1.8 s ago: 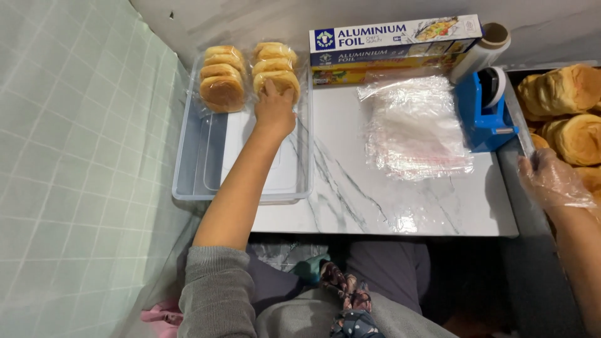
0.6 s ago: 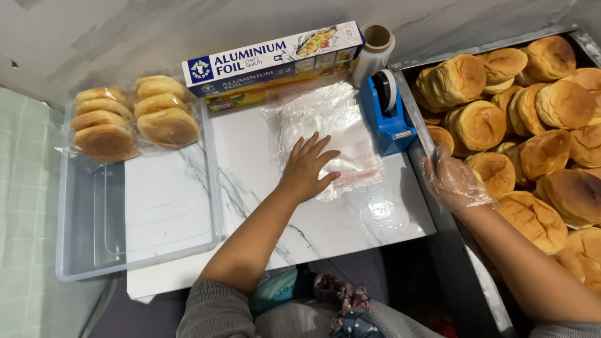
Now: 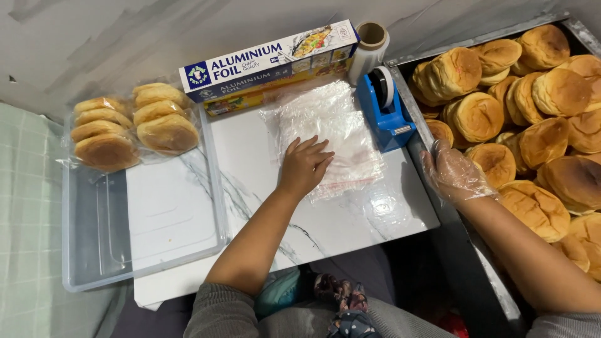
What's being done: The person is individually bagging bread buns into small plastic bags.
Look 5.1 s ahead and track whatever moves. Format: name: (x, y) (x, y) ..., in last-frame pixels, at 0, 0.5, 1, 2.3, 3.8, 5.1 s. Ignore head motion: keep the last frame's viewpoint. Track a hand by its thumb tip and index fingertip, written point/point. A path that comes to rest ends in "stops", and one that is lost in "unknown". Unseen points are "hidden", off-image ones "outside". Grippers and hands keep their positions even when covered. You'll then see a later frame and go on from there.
left hand: (331, 160)/(333, 155) (329, 159)/(335, 145) (330, 154)/(322, 135) (323, 161)/(336, 156) (299, 153)/(309, 135) (304, 156)/(319, 131)
right hand: (423, 157)/(441, 157) (348, 160)/(348, 156) (365, 139)/(362, 142) (367, 153)/(366, 150) unknown

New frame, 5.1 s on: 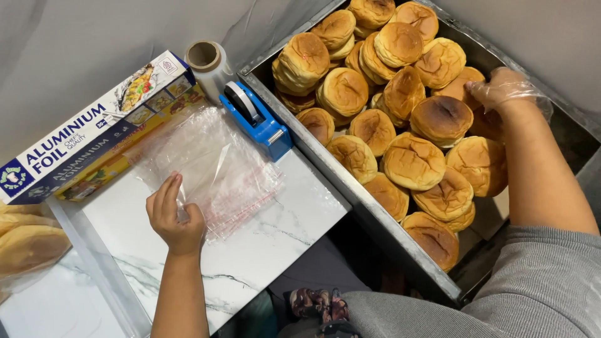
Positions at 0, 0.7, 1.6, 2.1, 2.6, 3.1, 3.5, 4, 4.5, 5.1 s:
small clear plastic bag: (212, 169) (213, 170) (209, 175) (181, 168) (183, 172) (180, 173) (182, 172) (183, 167) (183, 165) (204, 181)
round golden bread bun: (462, 88) (477, 82) (307, 158) (215, 199) (209, 173) (199, 170) (191, 162) (186, 156) (187, 152) (197, 181)
left hand: (181, 205)/(179, 176) (182, 206)/(178, 177) (183, 205)/(174, 175) (176, 200)/(169, 178) (181, 206)/(167, 174) (207, 206)/(201, 173) (222, 209)/(221, 177) (235, 212)/(241, 183) (248, 214)/(243, 203) (195, 194)/(183, 174)
right hand: (472, 87)/(489, 94) (480, 81)/(493, 70) unknown

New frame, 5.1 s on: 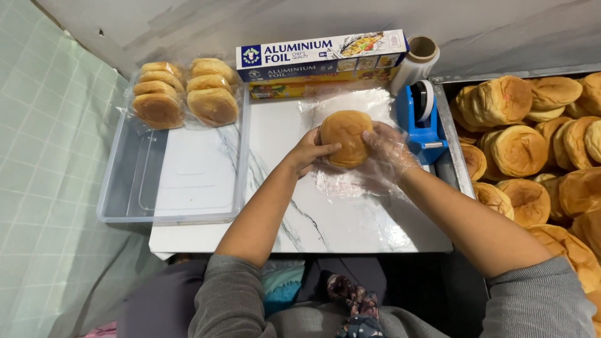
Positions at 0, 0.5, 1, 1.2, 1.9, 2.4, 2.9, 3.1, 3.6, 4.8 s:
small clear plastic bag: (351, 143) (352, 138) (351, 133) (350, 134) (345, 131) (352, 135) (343, 123) (337, 113) (375, 138) (342, 157)
round golden bread bun: (346, 139) (348, 132) (346, 128) (345, 128) (336, 125) (343, 134) (334, 127) (330, 120) (372, 147) (341, 158)
left hand: (339, 147)/(338, 128) (338, 154)/(334, 123) (342, 153)/(338, 127) (340, 153)/(336, 128) (338, 146)/(331, 123) (335, 151)/(331, 129) (331, 144)/(326, 125) (329, 137)/(325, 121) (325, 132)/(350, 122) (318, 135)/(327, 136)
right hand: (361, 130)/(362, 121) (356, 140)/(362, 124) (360, 138)/(366, 124) (362, 133)/(369, 122) (364, 135)/(372, 114) (380, 118)/(375, 122) (383, 116)/(390, 109) (422, 96)/(425, 91) (381, 143)/(389, 126) (373, 146)/(373, 143)

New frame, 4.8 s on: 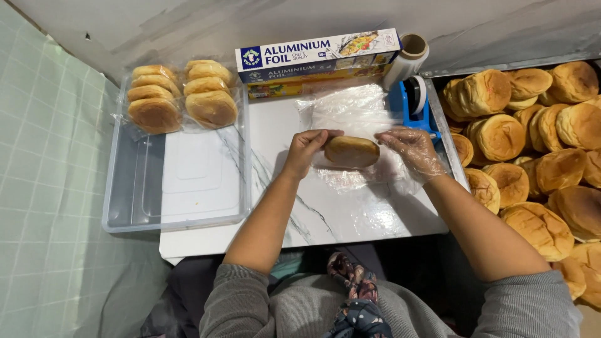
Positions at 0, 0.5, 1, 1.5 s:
small clear plastic bag: (352, 150) (355, 122) (346, 142) (346, 146)
round golden bread bun: (351, 151) (355, 122) (346, 138) (345, 144)
left hand: (328, 131)/(336, 131) (334, 122)/(333, 117) (320, 144)/(323, 147) (321, 149)/(320, 158)
right hand: (381, 139)/(381, 136) (390, 125)/(390, 123) (377, 142)/(376, 142) (378, 151)/(379, 160)

